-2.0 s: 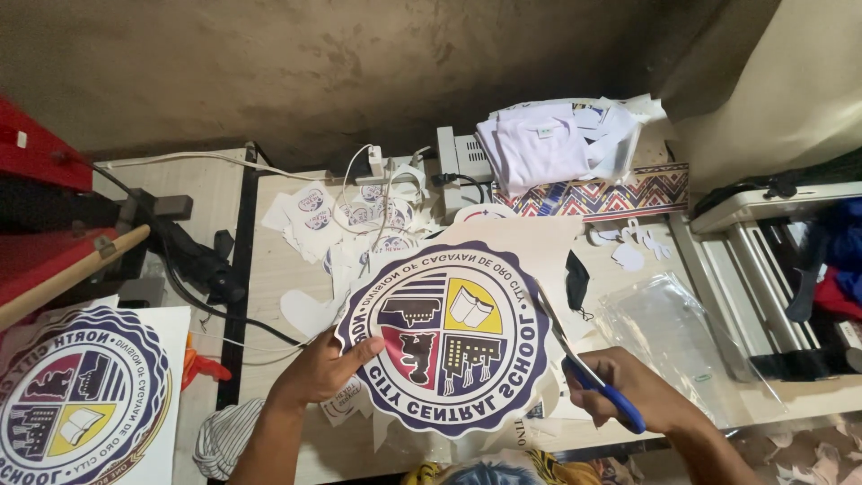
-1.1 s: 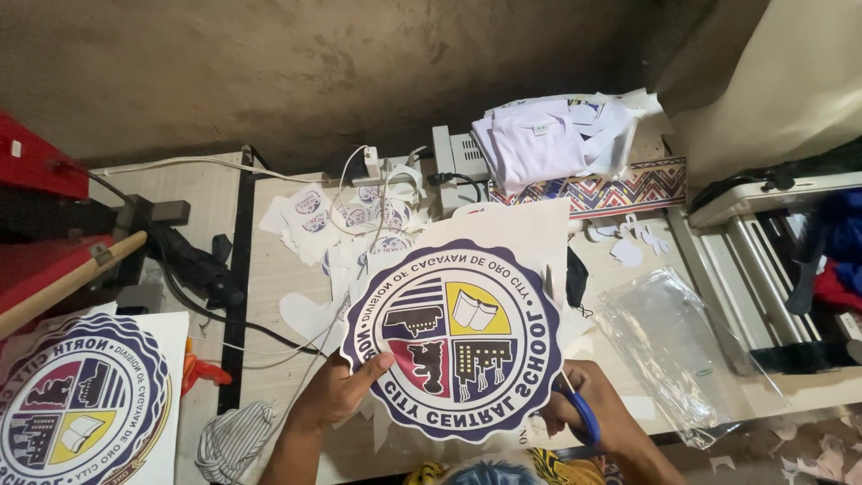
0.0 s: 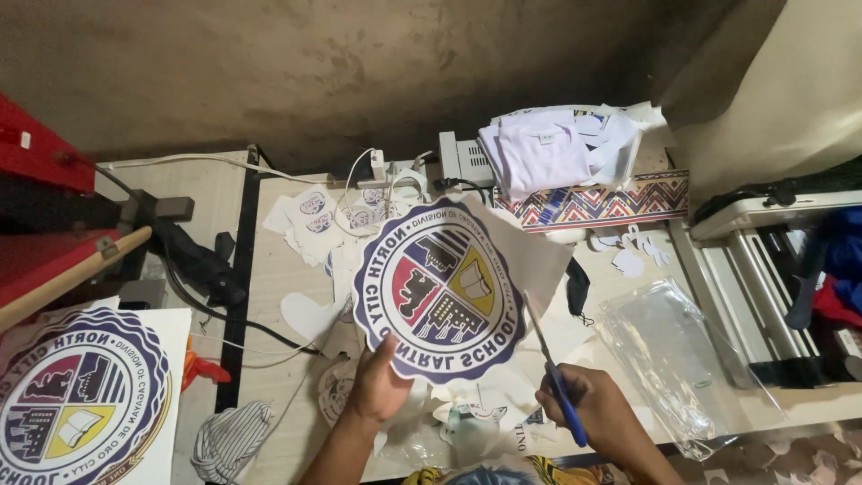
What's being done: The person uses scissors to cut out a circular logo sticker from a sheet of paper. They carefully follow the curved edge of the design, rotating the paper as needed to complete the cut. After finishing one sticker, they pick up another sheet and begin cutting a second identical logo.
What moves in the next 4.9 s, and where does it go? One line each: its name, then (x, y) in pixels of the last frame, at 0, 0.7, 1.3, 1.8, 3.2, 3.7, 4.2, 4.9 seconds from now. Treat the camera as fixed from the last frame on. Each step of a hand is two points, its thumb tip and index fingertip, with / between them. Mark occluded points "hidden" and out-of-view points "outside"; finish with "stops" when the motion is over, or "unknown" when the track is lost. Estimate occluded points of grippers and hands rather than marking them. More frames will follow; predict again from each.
blue-handled scissors: (551, 366) (558, 359) (566, 360) (569, 363) (573, 374) (574, 378) (570, 359) (585, 364)
round school logo cutout: (444, 288) (458, 308) (452, 303) (457, 313) (464, 326) (467, 326) (451, 317) (433, 316)
left hand: (392, 342)/(420, 308) (416, 353)/(426, 349) (405, 345)/(413, 335) (411, 353)/(419, 343) (427, 372)/(437, 362) (430, 373)/(441, 360) (405, 357)/(415, 344) (377, 345)/(385, 330)
right hand: (537, 398)/(549, 405) (537, 397)/(536, 392) (562, 404)/(565, 403) (558, 404)/(562, 403) (540, 394)/(532, 390) (536, 379)/(530, 374) (554, 389)/(560, 397) (585, 401)/(608, 409)

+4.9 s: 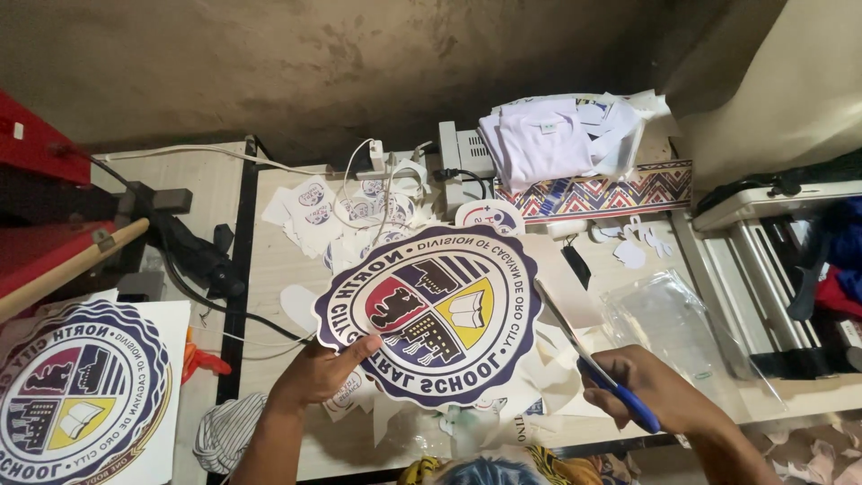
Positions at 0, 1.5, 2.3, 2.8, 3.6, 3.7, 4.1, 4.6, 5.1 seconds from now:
blue-handled scissors: (585, 356) (563, 356) (567, 370) (568, 355) (576, 363) (576, 362) (581, 359) (578, 363) (572, 368)
round school logo cutout: (431, 309) (446, 325) (456, 325) (445, 320) (441, 327) (444, 330) (442, 331) (447, 335) (440, 325)
left hand: (375, 338)/(383, 322) (393, 357)/(401, 343) (402, 364)/(411, 344) (386, 345)/(391, 325) (377, 342)/(387, 322) (378, 345)/(391, 330) (378, 343)/(391, 335) (383, 346)/(395, 329) (378, 339)/(393, 323)
right hand: (584, 393)/(607, 401) (550, 390)/(555, 396) (531, 378)/(531, 385) (554, 388)/(561, 396) (570, 409)/(585, 411) (568, 410)/(579, 407) (581, 403)/(595, 401) (580, 410)/(583, 407) (578, 422)/(562, 406)

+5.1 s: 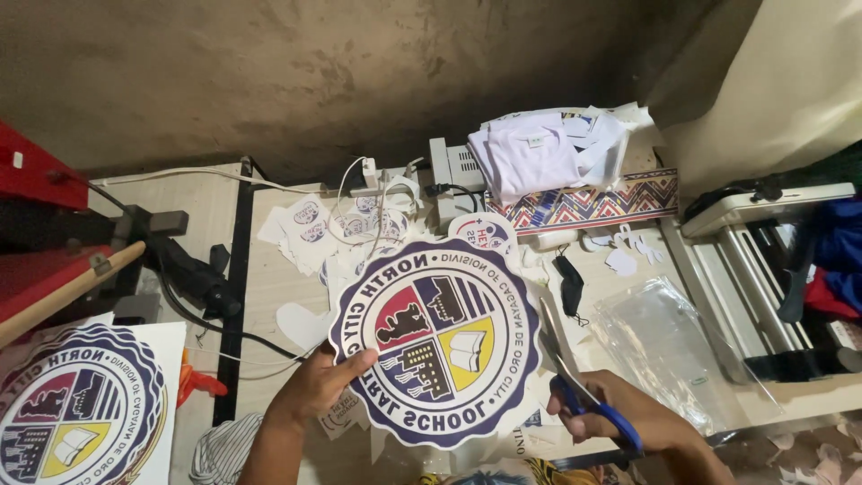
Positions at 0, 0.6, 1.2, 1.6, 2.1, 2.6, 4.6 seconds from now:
round school logo cutout: (435, 335) (456, 354) (461, 358) (469, 360) (455, 358) (449, 361) (131, 389)
left hand: (374, 351)/(389, 334) (393, 365)/(404, 346) (401, 375)/(417, 363) (407, 382)/(423, 368) (392, 369)/(406, 355) (384, 373)/(399, 356) (138, 461)/(131, 444)
right hand: (573, 429)/(557, 413) (566, 410)/(548, 410) (551, 406)/(541, 403) (538, 394)/(537, 387) (555, 400)/(554, 407) (579, 412)/(590, 416) unknown

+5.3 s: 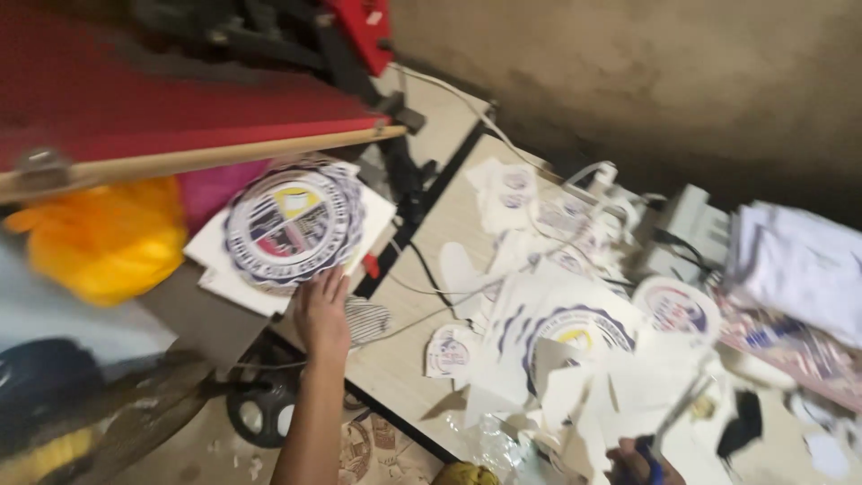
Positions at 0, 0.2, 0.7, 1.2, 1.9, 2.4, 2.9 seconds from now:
blue-handled scissors: (660, 438) (670, 460) (643, 464) (629, 465) (608, 463) (618, 466) (608, 444)
white sheet with school logo: (572, 357) (572, 357) (572, 357) (581, 352) (583, 370) (590, 374) (599, 362)
left hand: (310, 281)/(315, 268) (386, 296)/(376, 285) (548, 342)/(533, 311) (557, 340)/(555, 335) (551, 392)/(545, 355) (554, 394)/(547, 362) (559, 384)/(550, 349)
right hand: (628, 443)/(623, 447) (639, 464)/(629, 470) (619, 467)/(609, 472) (603, 470)/(597, 473) outside outside (595, 472)/(594, 473)

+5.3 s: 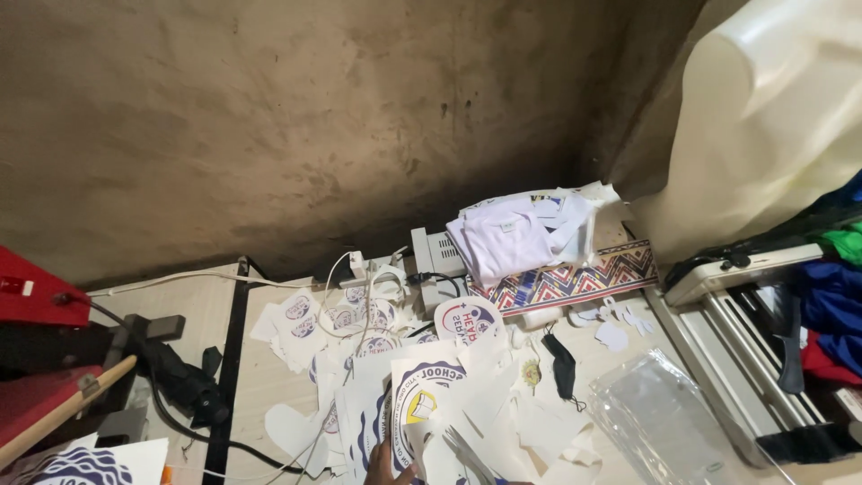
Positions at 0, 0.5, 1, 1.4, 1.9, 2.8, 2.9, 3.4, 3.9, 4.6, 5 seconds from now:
blue-handled scissors: hidden (486, 475) (522, 478) (503, 440) (524, 434) (525, 442) (514, 436) (546, 395) (531, 386) outside outside
white sheet with school logo: (431, 414) (429, 422) (398, 418) (329, 379) (296, 416) (302, 416) (341, 407) (396, 421) (382, 443) (327, 411) (343, 409)
left hand: (415, 463)/(392, 429) (400, 446)/(397, 452) (352, 424)/(358, 402) (267, 456)/(290, 441) outside/(315, 457) outside/(327, 463) outside outside/(293, 473) outside outside/(321, 475) outside/(335, 478)

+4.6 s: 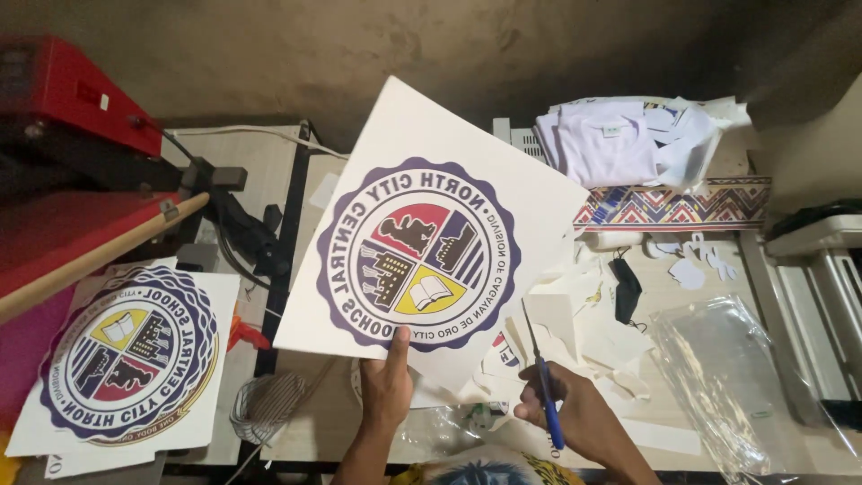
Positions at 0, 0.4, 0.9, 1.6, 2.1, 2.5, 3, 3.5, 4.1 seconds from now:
blue-handled scissors: (541, 370) (547, 359) (548, 347) (553, 347) (559, 343) (562, 343) (569, 343) (562, 334) (575, 341)
white sheet with school logo: (419, 259) (436, 260) (433, 275) (437, 269) (448, 286) (449, 278) (455, 294) (450, 284) (435, 273)
left hand: (401, 331)/(405, 314) (416, 336)/(419, 320) (426, 348)/(434, 332) (428, 349)/(433, 333) (430, 352)/(433, 337) (441, 358)/(453, 341) (462, 368)/(465, 354) (448, 357)/(455, 345) (415, 346)/(423, 344)
right hand: (514, 407)/(522, 384) (517, 397)/(528, 388) (523, 379)/(531, 381) (534, 383)/(540, 385) (540, 379)/(538, 374) (535, 374)/(530, 364) (521, 363)/(522, 350) (528, 357)/(524, 353) (559, 374)/(570, 384)

